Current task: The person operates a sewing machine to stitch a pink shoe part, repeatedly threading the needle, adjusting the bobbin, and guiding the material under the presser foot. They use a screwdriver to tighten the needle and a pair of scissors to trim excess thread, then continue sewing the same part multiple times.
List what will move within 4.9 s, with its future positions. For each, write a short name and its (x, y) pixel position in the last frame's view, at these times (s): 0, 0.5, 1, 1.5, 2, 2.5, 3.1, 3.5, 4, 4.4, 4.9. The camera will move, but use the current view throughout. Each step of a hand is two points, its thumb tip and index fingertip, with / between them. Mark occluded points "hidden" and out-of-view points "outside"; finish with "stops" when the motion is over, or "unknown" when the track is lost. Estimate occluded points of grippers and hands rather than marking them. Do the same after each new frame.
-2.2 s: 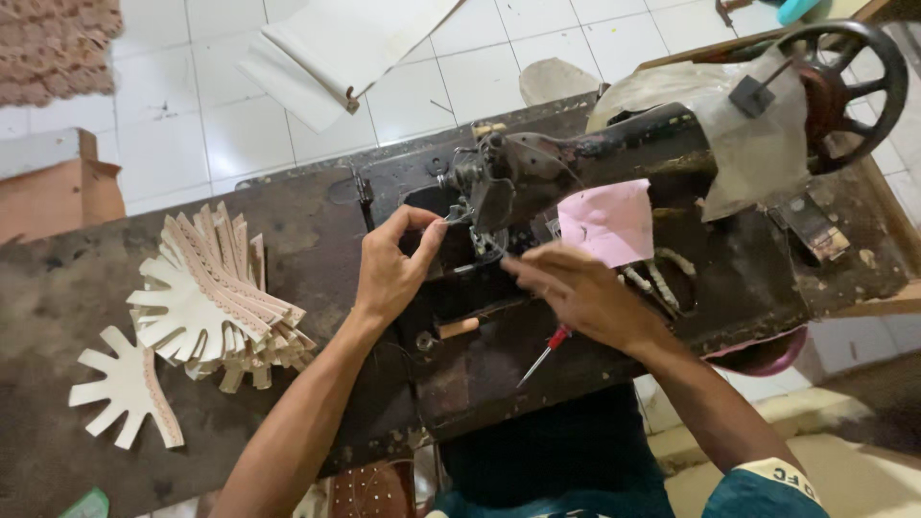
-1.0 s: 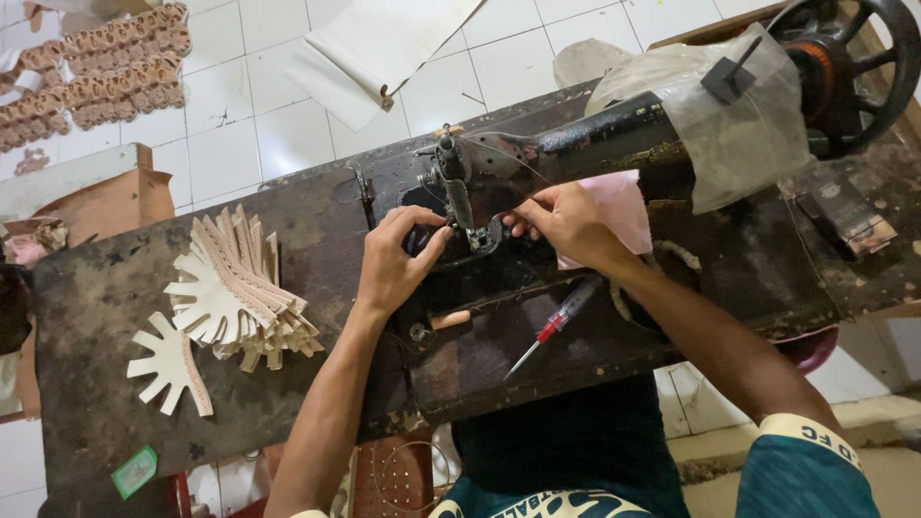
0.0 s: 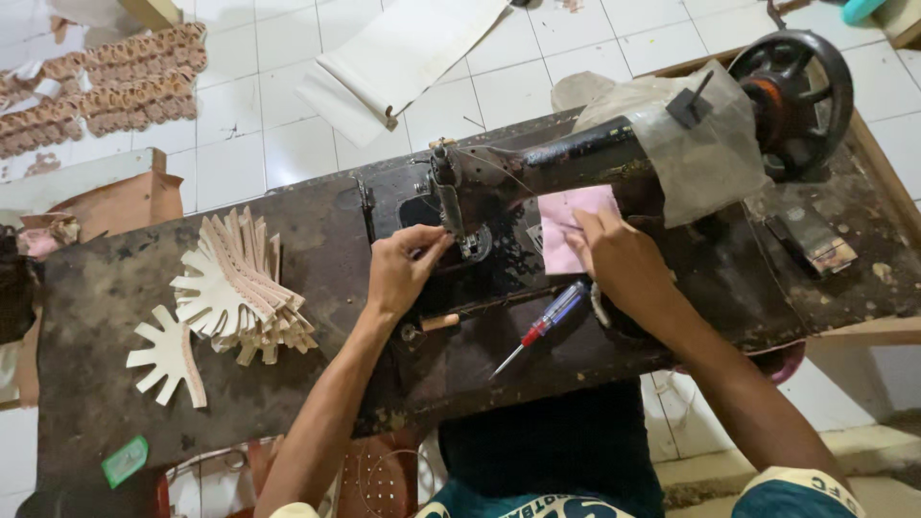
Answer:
pink cloth: (571, 223) (595, 313) (720, 415) hidden hidden hidden hidden hidden hidden hidden hidden
half-round metal needle plate: (537, 237) (537, 237) (537, 237) (471, 271) (394, 310) (455, 338) (529, 373) (472, 362) (440, 335) (423, 355) (398, 372)
screwdriver with blue and red handle: (540, 328) (540, 328) (540, 328) (540, 328) (531, 331) (632, 250) (626, 243) stops
small red screwdriver: hidden hidden hidden hidden hidden hidden hidden hidden (522, 319) (464, 341) (413, 323)
left hand: (443, 239)/(441, 228) (466, 310)/(469, 311) (595, 383)/(597, 376) (562, 262)/(534, 224) (404, 312)/(396, 298) (511, 338)/(507, 328) (496, 393)/(463, 380) (450, 393)/(452, 392) (413, 353)/(421, 359) (392, 377)/(397, 388) (362, 401)/(369, 417)
right hand: (567, 237)/(573, 214) (619, 298)/(614, 285) (728, 401)/(729, 418) (725, 347)/(712, 330) (565, 318)/(547, 299) (657, 273)/(674, 251) (539, 353)/(533, 337) (495, 355)/(492, 337) (548, 311)/(535, 307) (490, 344)/(479, 333) (449, 326)/(434, 317)

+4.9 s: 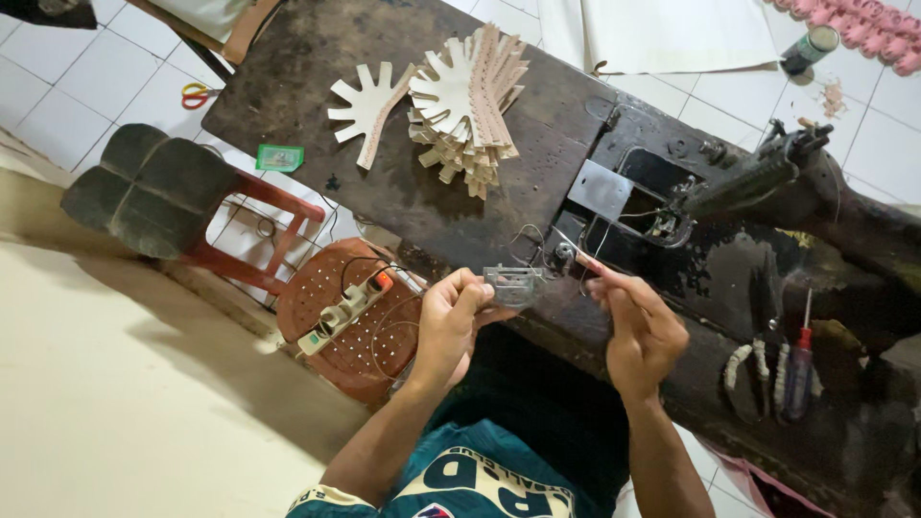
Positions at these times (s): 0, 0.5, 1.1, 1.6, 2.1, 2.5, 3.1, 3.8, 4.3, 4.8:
half-round metal needle plate: (512, 286) (509, 288) (515, 279) (526, 282) (529, 277) (543, 286) (575, 322) (671, 402) (669, 365) (679, 361)
small red screwdriver: (587, 262) (554, 301) (570, 304) (562, 322) (598, 330) (596, 305) hidden hidden hidden hidden
left hand: (488, 284)/(484, 300) (489, 288)/(482, 299) (495, 288)/(484, 294) (506, 294)/(498, 300) (505, 291)/(495, 296) (522, 301)/(510, 306) (550, 319)/(542, 318) (666, 377)/(671, 394) (661, 363)/(672, 351) (670, 353)/(680, 343)
right hand: (616, 289)/(609, 272) (581, 319)/(571, 316) (577, 323)/(578, 313) (569, 350)/(568, 336) (632, 365)/(611, 341) (595, 332)/(597, 318) (621, 289)/(601, 299) (738, 384)/(707, 388) (654, 370)/(666, 366) (663, 371)/(673, 377)

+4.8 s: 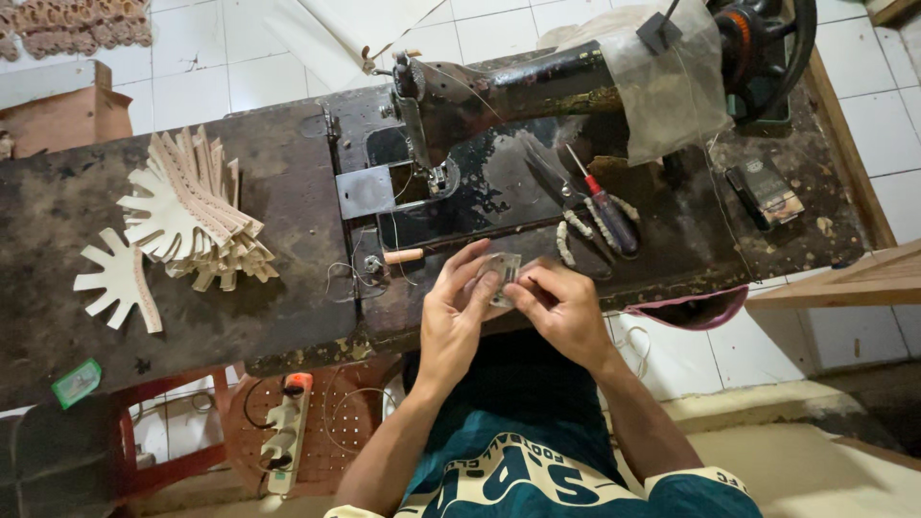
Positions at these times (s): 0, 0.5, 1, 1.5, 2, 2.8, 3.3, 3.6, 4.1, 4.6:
half-round metal needle plate: (499, 278) (518, 293) (536, 309) (544, 281) (550, 289) (461, 175) (445, 181) stops
left hand: (491, 276)/(501, 258) (503, 273)/(505, 258) (522, 320)/(534, 323) (536, 290)/(531, 264) (542, 299)/(543, 288) (423, 190)/(417, 166) (421, 192)/(412, 160) (418, 190)/(414, 167) (432, 196)/(419, 156) (435, 200)/(416, 155)
right hand: (508, 289)/(520, 287) (541, 286)/(547, 280) (545, 281)/(539, 291) (716, 280)/(676, 291) (696, 296)/(691, 297) (478, 173)/(478, 161) (448, 194)/(460, 173) (448, 199)/(454, 160) (454, 191)/(451, 159) (467, 269)/(474, 255)

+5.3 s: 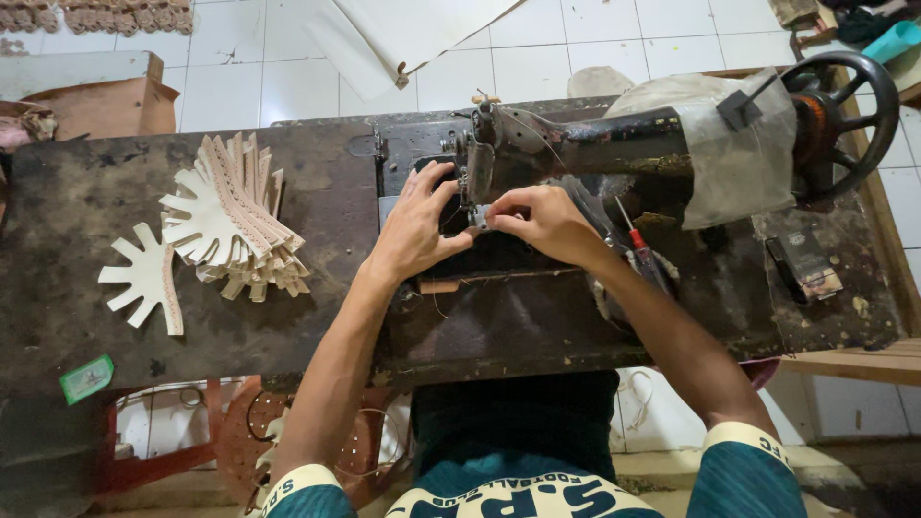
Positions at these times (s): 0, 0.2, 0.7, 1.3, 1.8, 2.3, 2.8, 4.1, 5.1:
left hand: (469, 236)/(458, 187) (469, 237)/(458, 187) (468, 237)/(458, 188) (467, 239)/(458, 188) (466, 238)/(459, 187) (467, 236)/(459, 189) (469, 232)/(453, 221) (488, 230)/(478, 219) (483, 234)/(482, 220)
right hand: (493, 223)/(491, 213) (489, 230)/(485, 219) (488, 227)/(486, 215) (486, 233)/(484, 220) (489, 234)/(483, 221) (486, 231)/(484, 218) (503, 252)/(498, 242) (506, 308)/(507, 287) (508, 329)/(499, 315)

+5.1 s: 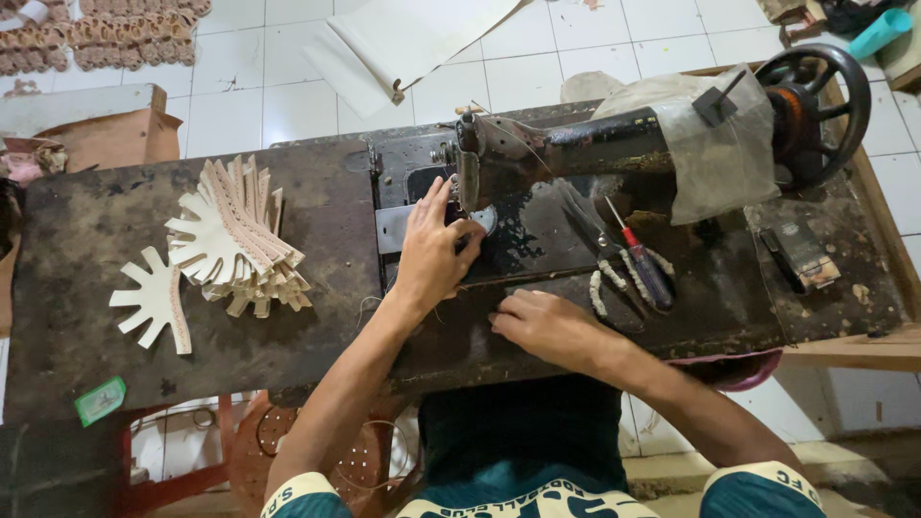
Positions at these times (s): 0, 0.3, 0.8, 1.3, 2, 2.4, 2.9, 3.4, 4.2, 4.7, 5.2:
right hand: (509, 334)/(499, 320) (503, 270)/(503, 263) (492, 201)/(508, 193) (481, 205)/(481, 190) (489, 199)/(489, 185) (486, 204)/(486, 191) (484, 203)/(509, 196) (473, 204)/(472, 185) (489, 200)/(485, 191) (486, 200)/(485, 180) (488, 200)/(504, 209)

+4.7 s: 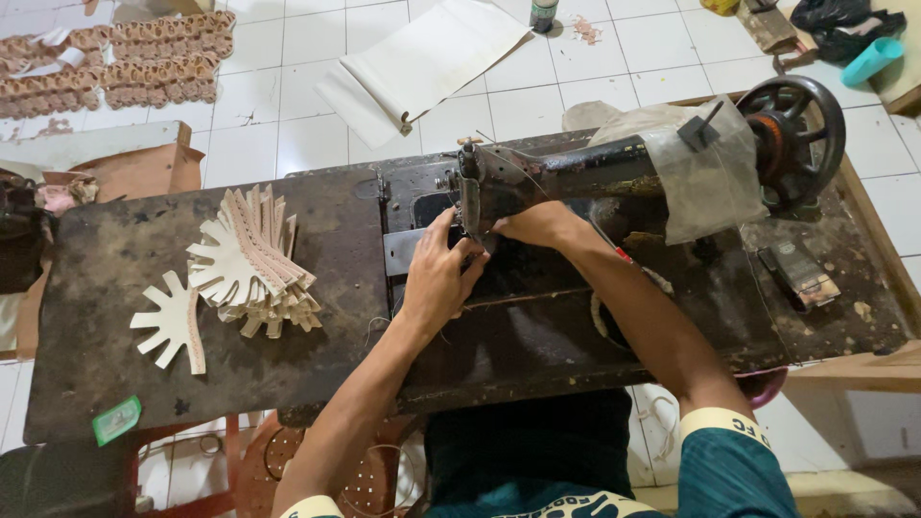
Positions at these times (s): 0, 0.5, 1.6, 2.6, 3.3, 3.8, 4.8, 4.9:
left hand: (485, 258)/(477, 245) (485, 259)/(477, 248) (486, 258)/(477, 247) (485, 258)/(478, 245) (484, 260)/(475, 238) (483, 260)/(476, 245) (459, 249)/(450, 228) (468, 257)/(453, 233)
right hand: (490, 225)/(489, 205) (492, 225)/(507, 234) (490, 224)/(488, 212) (491, 225)/(494, 217) (489, 223)/(483, 205) (495, 219)/(485, 202) (491, 226)/(488, 219) (501, 228)/(506, 229)

